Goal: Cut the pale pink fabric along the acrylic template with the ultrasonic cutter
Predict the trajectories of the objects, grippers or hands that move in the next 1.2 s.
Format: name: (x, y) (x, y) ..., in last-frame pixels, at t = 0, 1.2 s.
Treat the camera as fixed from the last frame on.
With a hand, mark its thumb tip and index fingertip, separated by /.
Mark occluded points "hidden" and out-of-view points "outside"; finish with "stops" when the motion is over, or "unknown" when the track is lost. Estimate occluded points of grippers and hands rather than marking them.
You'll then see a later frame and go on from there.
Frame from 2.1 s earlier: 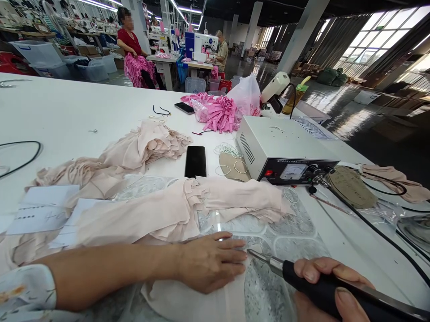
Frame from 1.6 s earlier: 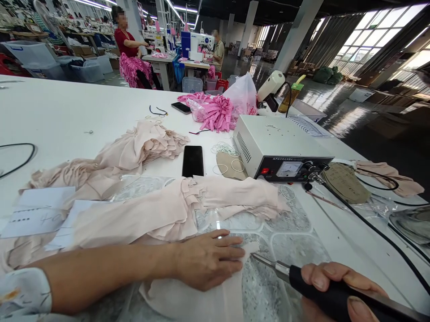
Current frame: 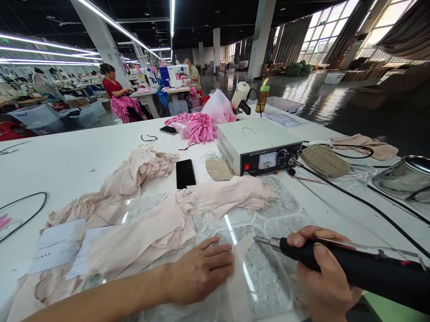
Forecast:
black handheld ultrasonic cutter: (343, 264) (368, 285)
single pale pink fabric piece: (212, 300) (228, 282)
right hand: (317, 243)/(318, 239) (343, 259)/(350, 256)

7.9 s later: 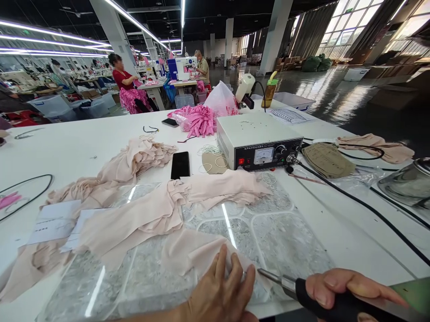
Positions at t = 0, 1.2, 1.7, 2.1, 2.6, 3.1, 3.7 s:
left hand: outside/(255, 267) outside/(253, 267) outside/(253, 267) (268, 314)/(251, 267) (270, 315)/(251, 266) (268, 320)/(252, 266) (269, 316)/(253, 268)

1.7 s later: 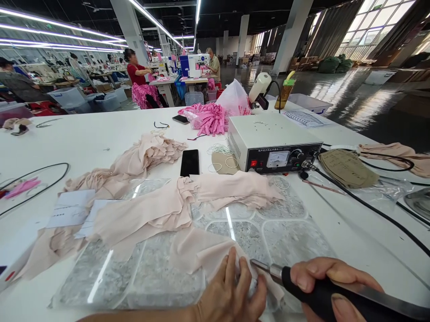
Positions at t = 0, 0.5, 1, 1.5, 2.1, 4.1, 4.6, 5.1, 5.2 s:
black handheld ultrasonic cutter: hidden hidden (319, 272) (321, 268) (322, 277) hidden hidden hidden outside
single pale pink fabric piece: (214, 255) (213, 254) (214, 253) (213, 254) (212, 254) (210, 257) (211, 253) (200, 285) (197, 287)
left hand: outside/(264, 273) outside/(262, 273) outside/(261, 272) outside/(263, 272) outside/(264, 274) (234, 272)/(246, 264) (217, 238)/(217, 233) (219, 258)/(220, 254) (226, 267)/(233, 261)

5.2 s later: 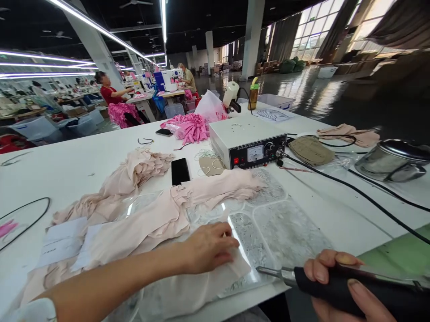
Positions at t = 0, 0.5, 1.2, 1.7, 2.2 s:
black handheld ultrasonic cutter: (346, 289) (376, 304) (337, 286) (328, 279) (323, 282)
single pale pink fabric piece: (205, 283) (204, 263) (199, 268) (195, 272) (193, 276)
left hand: (228, 258)/(233, 250) (233, 244)/(234, 243) (234, 245)/(236, 246) (236, 252)/(244, 262) (235, 254)/(239, 261)
right hand: (347, 275)/(346, 267) (351, 281)/(346, 269) (340, 276)/(338, 265) (329, 268)/(328, 260) (335, 277)/(335, 268)

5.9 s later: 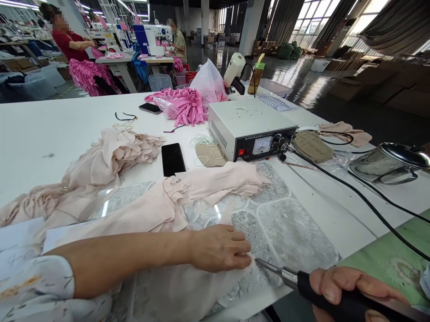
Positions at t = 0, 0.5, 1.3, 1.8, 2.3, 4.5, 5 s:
black handheld ultrasonic cutter: hidden hidden (374, 318) outside (397, 321) hidden hidden
single pale pink fabric piece: (195, 284) (196, 282) (199, 281) (213, 275) (213, 277) (204, 280) (209, 278)
left hand: (245, 260)/(239, 259) (244, 259)/(243, 258) (246, 258)/(249, 256) (246, 263)/(248, 259) (243, 262)/(250, 258) (239, 259)/(243, 253) (238, 261)/(246, 256)

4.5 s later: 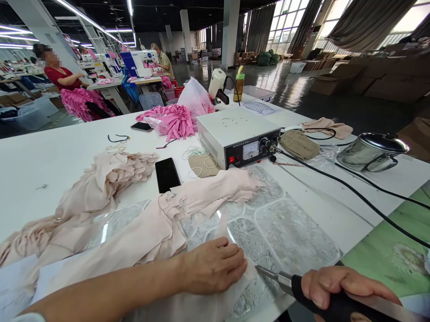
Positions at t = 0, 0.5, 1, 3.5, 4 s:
black handheld ultrasonic cutter: hidden hidden hidden (346, 302) (339, 291)
single pale pink fabric piece: (208, 300) (212, 297) (209, 300) (214, 306) (212, 308)

